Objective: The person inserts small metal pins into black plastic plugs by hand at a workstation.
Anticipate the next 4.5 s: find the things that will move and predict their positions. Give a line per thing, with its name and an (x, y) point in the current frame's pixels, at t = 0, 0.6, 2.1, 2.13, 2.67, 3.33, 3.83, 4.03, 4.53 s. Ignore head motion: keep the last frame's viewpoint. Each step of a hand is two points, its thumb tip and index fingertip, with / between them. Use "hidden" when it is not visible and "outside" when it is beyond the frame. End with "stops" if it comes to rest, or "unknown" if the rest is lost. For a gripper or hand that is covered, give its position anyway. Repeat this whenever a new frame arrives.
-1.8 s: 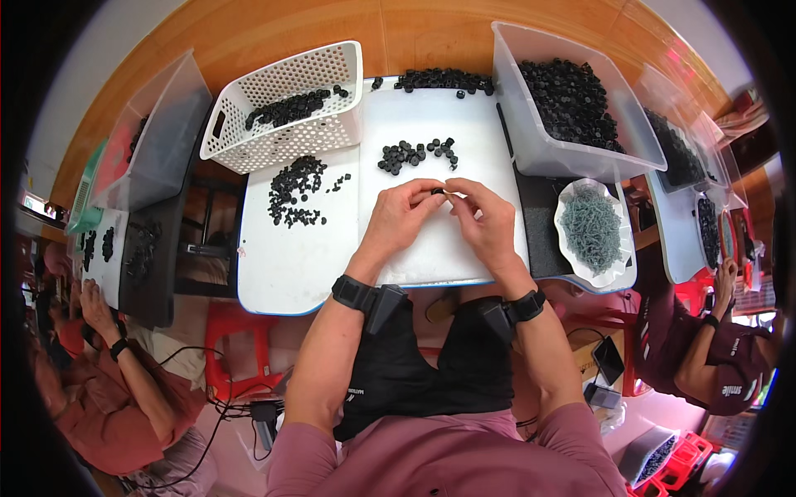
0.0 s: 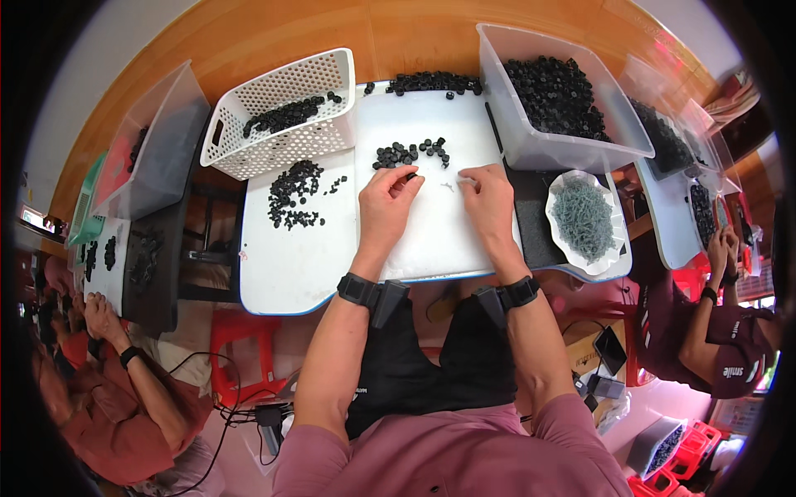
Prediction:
black plastic plug with pin: (410, 176) (326, 94) hidden hidden hidden hidden hidden hidden hidden
black plastic plug: hidden hidden (422, 183) (426, 185) (438, 191) (441, 192) (443, 189) (446, 191) (452, 183)
left hand: (421, 181)/(414, 169) (332, 97)/(324, 85) (426, 190)/(420, 177) (430, 192)/(424, 179) (441, 199)/(436, 187) (442, 199)/(438, 186) (443, 196)/(438, 183) (446, 198)/(443, 186) (429, 191)/(424, 175)
right hand: (467, 183)/(464, 177) (474, 178)/(469, 171) (456, 183)/(458, 176) (455, 183)/(457, 177) (449, 190)/(451, 184) (454, 189)/(456, 185) (454, 186)/(451, 184) (453, 190)/(448, 186) (455, 186)/(451, 180)

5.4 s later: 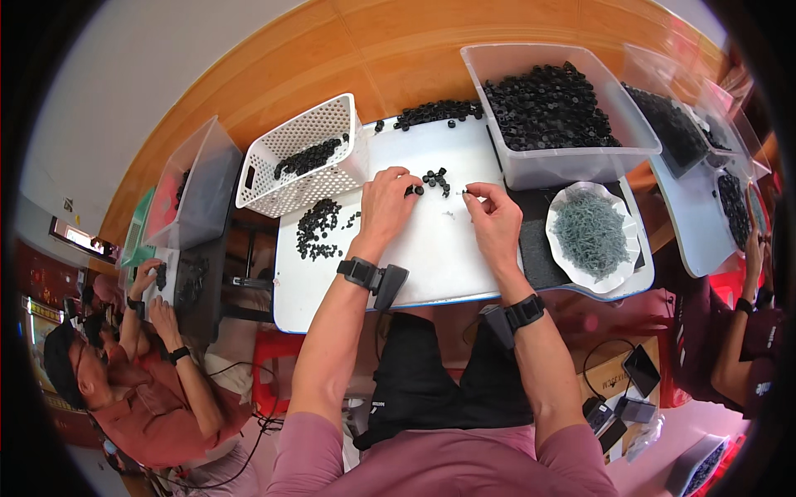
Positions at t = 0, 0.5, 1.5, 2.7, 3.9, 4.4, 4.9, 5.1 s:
black plastic plug: (465, 191) (461, 193) (441, 212) (438, 218) hidden (432, 222) (423, 217) hidden
left hand: (413, 196)/(415, 187) (402, 195)/(415, 187) (430, 232)/(428, 216) (436, 229)/(432, 216) (431, 230)/(428, 215) (430, 224)/(432, 215) (424, 223)/(423, 214) (360, 184)/(356, 171)
right hand: (467, 198)/(470, 188) (463, 199)/(466, 191) (446, 218)/(445, 207) (444, 220)/(442, 214) (441, 229)/(432, 223) (440, 227)/(434, 213) (468, 204)/(469, 195) (467, 203)/(468, 197)

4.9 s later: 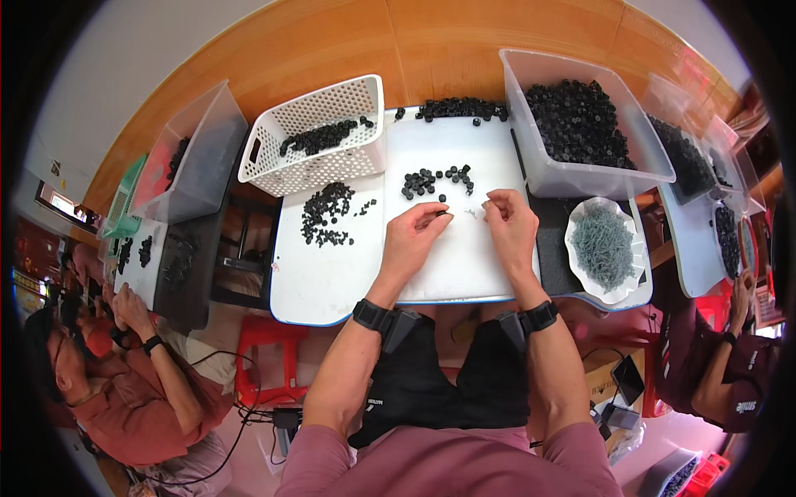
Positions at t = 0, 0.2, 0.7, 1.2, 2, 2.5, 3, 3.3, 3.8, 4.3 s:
black plastic plug: hidden hidden hidden hidden hidden (462, 205) (463, 207) (457, 210) (446, 216) (436, 222)
left hand: (445, 219)/(443, 209) (386, 170)/(384, 157) (453, 176)/(451, 166) (452, 174)/(453, 169) (448, 216)/(444, 201) (461, 207)/(460, 200) (462, 210)/(463, 202) (459, 210)/(463, 197) (457, 214)/(457, 194) (431, 197)/(434, 186)
right hand: (489, 205)/(490, 196) (487, 204)/(489, 198) (485, 201)/(487, 195) (485, 201)/(486, 195) (472, 212)/(471, 210) (472, 211)/(471, 201) (470, 211)/(471, 198) (472, 210)/(474, 200) (469, 210)/(469, 205) (477, 203)/(477, 201)

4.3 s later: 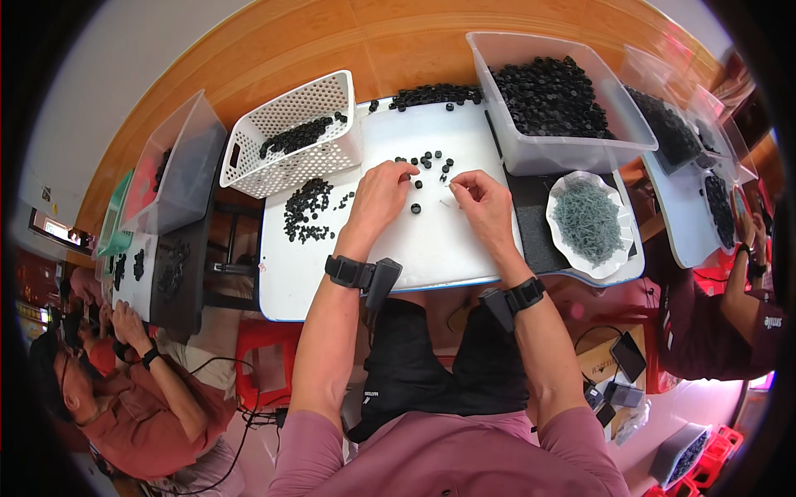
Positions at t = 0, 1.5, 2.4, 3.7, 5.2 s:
black plastic plug: (415, 209) (415, 209) (415, 209) (415, 209) (437, 205)
small metal pin: (449, 185) (440, 201) (440, 203) (447, 194) hidden
black plastic plug: hidden (434, 201) (434, 204) (449, 191) (441, 203)
left hand: (408, 184)/(411, 173) (434, 208)/(429, 195) (436, 209)/(432, 196) (423, 214)/(413, 189) (441, 214)/(433, 197)
right hand: (455, 186)/(455, 185) (446, 200)/(445, 197) (443, 204)/(444, 201) (456, 191)/(449, 186) (448, 204)/(443, 196)

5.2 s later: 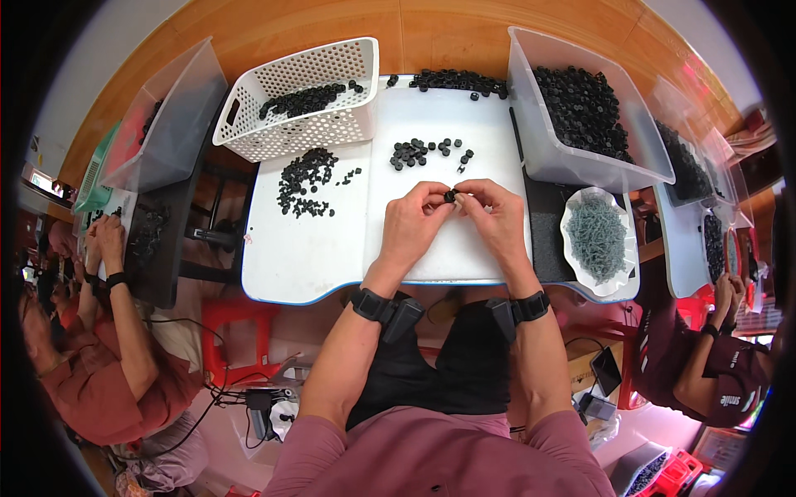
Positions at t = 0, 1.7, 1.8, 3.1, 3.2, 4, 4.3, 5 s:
left hand: (452, 206)/(445, 187) (453, 205)/(445, 195) (453, 205)/(445, 195) (451, 204)/(444, 194) (449, 202)/(441, 193) (444, 199)/(444, 189) (442, 197)/(441, 188) (345, 84)/(333, 61)
right hand: (461, 197)/(457, 188) (462, 199)/(458, 193) (462, 199)/(458, 193) (459, 204)/(456, 194) (457, 206)/(453, 195) (488, 184)/(492, 173) (468, 189)/(469, 186) (492, 176)/(490, 170)

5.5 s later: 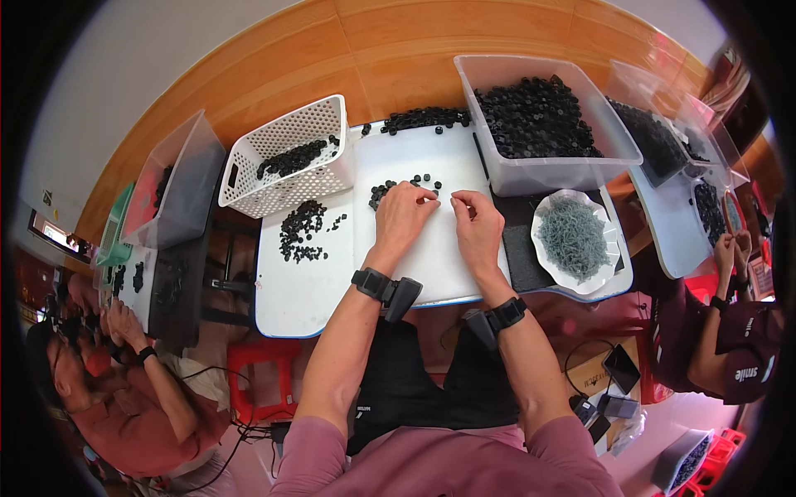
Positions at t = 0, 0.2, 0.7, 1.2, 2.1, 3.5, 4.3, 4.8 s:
black plastic plug: (433, 198) (431, 201) (433, 214) (433, 216) (431, 215) (434, 217) (443, 218) (448, 219)
left hand: (433, 204)/(429, 197) (434, 206)/(429, 197) (438, 219)/(432, 208) (440, 220)/(434, 209) (438, 220)/(434, 209) (433, 224)/(431, 213) (445, 227)/(445, 223) (452, 228)/(451, 214)
right hand: (457, 200)/(457, 196) (456, 200)/(456, 196) (445, 207)/(445, 203) (443, 212)/(444, 208) (440, 215)/(443, 212) (440, 216)/(443, 211) (492, 121)/(485, 107) (515, 167)/(499, 143)

